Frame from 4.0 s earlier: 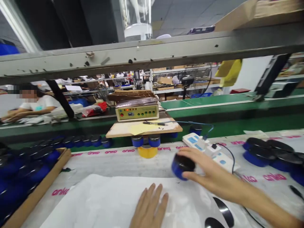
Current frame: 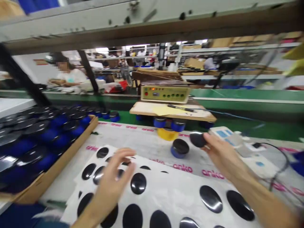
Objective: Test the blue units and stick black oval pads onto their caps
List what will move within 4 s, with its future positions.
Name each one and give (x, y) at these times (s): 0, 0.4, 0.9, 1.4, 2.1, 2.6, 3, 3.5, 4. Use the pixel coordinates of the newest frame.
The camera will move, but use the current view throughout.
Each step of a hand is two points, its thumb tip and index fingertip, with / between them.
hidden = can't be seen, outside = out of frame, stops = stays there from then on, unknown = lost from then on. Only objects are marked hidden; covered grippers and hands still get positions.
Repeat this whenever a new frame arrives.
blue unit with black cap: (180, 148) (184, 156) (183, 157) (183, 156) (185, 156) (186, 153) (187, 156) (187, 157) (187, 154)
black oval pad: (198, 139) (190, 152) (185, 155) (185, 155) (185, 155) (190, 152) (190, 154) (190, 154) (191, 151)
white sheet of black oval pads: (161, 199) (174, 192) stops
left hand: (149, 159)/(149, 148) (195, 168)/(189, 145) (192, 169)/(187, 148) (191, 169)/(186, 148) (191, 168)/(188, 148) (190, 163)/(188, 141) (181, 149)/(180, 152) (185, 156)/(185, 156) (170, 138)/(167, 130)
right hand: (206, 134)/(201, 139) (198, 145)/(198, 153) (193, 147)/(196, 157) (191, 149)/(195, 157) (184, 153)/(185, 150) (192, 157)/(185, 142) (190, 161)/(183, 145) (190, 157)/(183, 146) (188, 153)/(186, 145)

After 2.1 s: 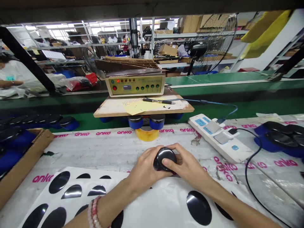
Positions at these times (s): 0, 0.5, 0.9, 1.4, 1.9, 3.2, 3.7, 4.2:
blue unit with black cap: (165, 161) (165, 160) (167, 164) (167, 164) (168, 158) hidden hidden (155, 150)
black oval pad: (166, 158) (171, 156) (171, 160) (172, 159) (173, 153) hidden hidden (151, 144)
black charging cable: (247, 177) (247, 177) (247, 177) (247, 177) (247, 177) (247, 177) (247, 177) outside
left hand: (173, 173)/(168, 149) (171, 170)/(166, 142) (159, 156)/(159, 160) (165, 164)/(164, 164) (146, 144)/(142, 133) unknown
right hand: (164, 158)/(166, 150) (172, 166)/(164, 143) (170, 170)/(162, 147) (170, 166)/(163, 148) (168, 158)/(166, 144) (286, 125)/(289, 124) (272, 126)/(275, 123) outside

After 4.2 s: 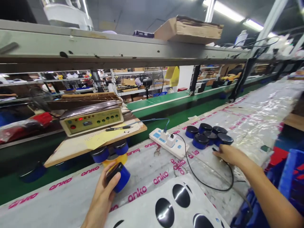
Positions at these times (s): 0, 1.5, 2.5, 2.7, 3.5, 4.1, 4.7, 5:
blue unit with black cap: (118, 177) (110, 179) (117, 179) (107, 178) (82, 182) stops
blue unit with black cap: hidden hidden hidden hidden (121, 187) (114, 184) (118, 186) (121, 178)
black oval pad: (113, 172) (116, 177) (118, 177) (105, 175) (83, 180) stops
black charging cable: (204, 184) (190, 164) (192, 170) (192, 170) (189, 171) (189, 167) (190, 167) (191, 169)
left hand: (118, 171)/(114, 164) (127, 187)/(119, 168) (125, 185)/(116, 165) (111, 175)/(103, 162) (114, 187)/(126, 169) (106, 171)/(124, 174) (114, 176)/(125, 179) (117, 178)/(120, 168)
right hand: (217, 147)/(222, 150) (132, 181)/(129, 186) (131, 183)/(135, 187) (178, 130)/(182, 137) (121, 185)/(133, 180) (131, 185)/(139, 193) (132, 180)/(139, 190) (133, 172)/(133, 179)

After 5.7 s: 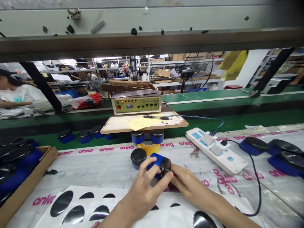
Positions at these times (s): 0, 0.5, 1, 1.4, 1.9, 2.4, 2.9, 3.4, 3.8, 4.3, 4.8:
blue unit with black cap: (159, 167) (162, 173) (148, 160) stops
blue unit with black cap: (254, 146) (254, 146) (257, 142) (170, 181) (165, 176) (165, 175) (166, 171) (164, 181) (150, 179) (132, 177) (132, 177)
blue unit with black cap: (287, 163) (287, 163) (287, 163) (287, 163) (287, 163) (287, 163) (287, 163) (287, 163) (299, 162) (244, 164) (168, 173)
black charging cable: (260, 190) (264, 196) (267, 200) (269, 200) (266, 197) (265, 200) (261, 196) (278, 200) (276, 213) outside (283, 201)
left hand: (156, 177)/(170, 174) (166, 181)/(167, 161) (155, 163)/(152, 149) (160, 164)/(177, 167) (161, 167)/(164, 160) (173, 186)/(162, 159) (167, 184)/(180, 185) (164, 182)/(168, 165) unknown
right hand: (168, 175)/(167, 180) (177, 184)/(180, 190) (250, 140)/(263, 141) (176, 188)/(180, 176) (182, 178)/(192, 192) (179, 177)/(180, 186) (177, 177)/(176, 183) (192, 182)/(191, 187) (292, 149)/outside (255, 177)/(242, 148) (193, 168)/(193, 180)

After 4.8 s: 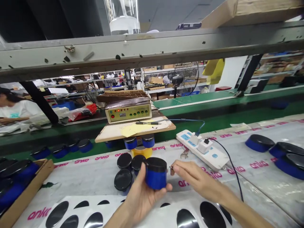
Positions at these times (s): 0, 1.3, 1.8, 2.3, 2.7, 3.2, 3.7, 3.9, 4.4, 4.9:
blue unit with black cap: (156, 173) (156, 170) (157, 172) (159, 175) (157, 179) (149, 176) (147, 174) (147, 174) (147, 174) hidden
blue unit with black cap: (292, 165) (292, 165) (292, 165) (292, 165) (292, 165) (294, 163) (195, 178) (165, 178) (159, 181) (158, 175)
black charging cable: (238, 184) (235, 184) (238, 182) (239, 183) (236, 180) (261, 208) (230, 161) (234, 180) (228, 178) (235, 185)
left hand: (149, 162)/(164, 168) (154, 180)/(167, 174) (155, 181)/(166, 177) (158, 187)/(156, 182) (164, 185)/(155, 161) (156, 179)/(159, 167) (164, 185)/(169, 168) (154, 171)/(164, 163) (151, 172)/(159, 168) (162, 183)/(157, 162)
right hand: (174, 165)/(176, 177) (169, 173)/(169, 181) (170, 179)/(173, 184) (171, 178)/(171, 186) (170, 182)/(173, 190) (288, 145)/outside (201, 186)/(215, 171) (172, 177)/(178, 170) (175, 183)/(178, 194) (174, 178)/(176, 187)

